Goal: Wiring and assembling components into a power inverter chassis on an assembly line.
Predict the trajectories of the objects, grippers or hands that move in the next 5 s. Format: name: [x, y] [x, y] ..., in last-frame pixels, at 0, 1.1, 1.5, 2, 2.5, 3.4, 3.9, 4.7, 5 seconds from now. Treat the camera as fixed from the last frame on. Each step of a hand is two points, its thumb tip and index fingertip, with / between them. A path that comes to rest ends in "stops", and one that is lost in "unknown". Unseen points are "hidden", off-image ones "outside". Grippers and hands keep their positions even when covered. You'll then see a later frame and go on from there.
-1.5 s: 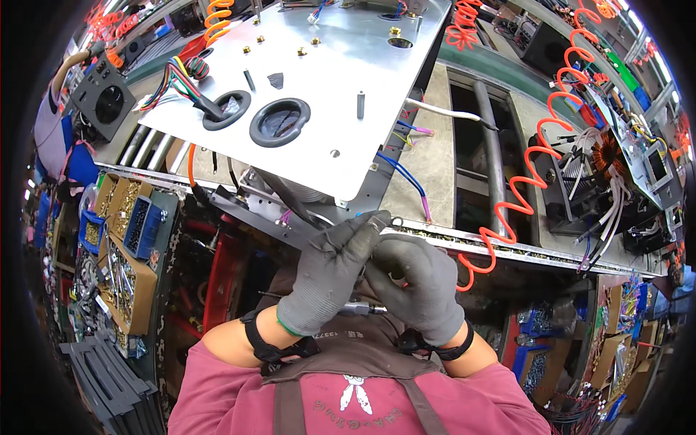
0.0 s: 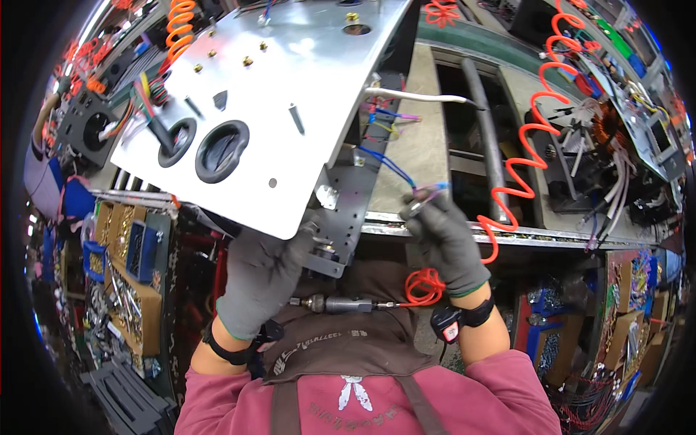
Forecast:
small connector with short pink, blue and yellow-green wires: [426, 198] [347, 217] [346, 217] [346, 215] [346, 215] [347, 222] stops
left hand: [307, 239]/[311, 222] [318, 245]/[322, 226] [324, 246]/[323, 232] [327, 239]/[329, 232] [328, 238]/[331, 229] [322, 229]/[329, 223] stops
right hand: [423, 204]/[418, 192] [354, 230]/[340, 212] [358, 233]/[338, 211] [358, 232]/[340, 209] [351, 231]/[340, 212] [351, 237]/[336, 208] [349, 235]/[339, 210] [343, 237]/[333, 211] [342, 236]/[332, 207]

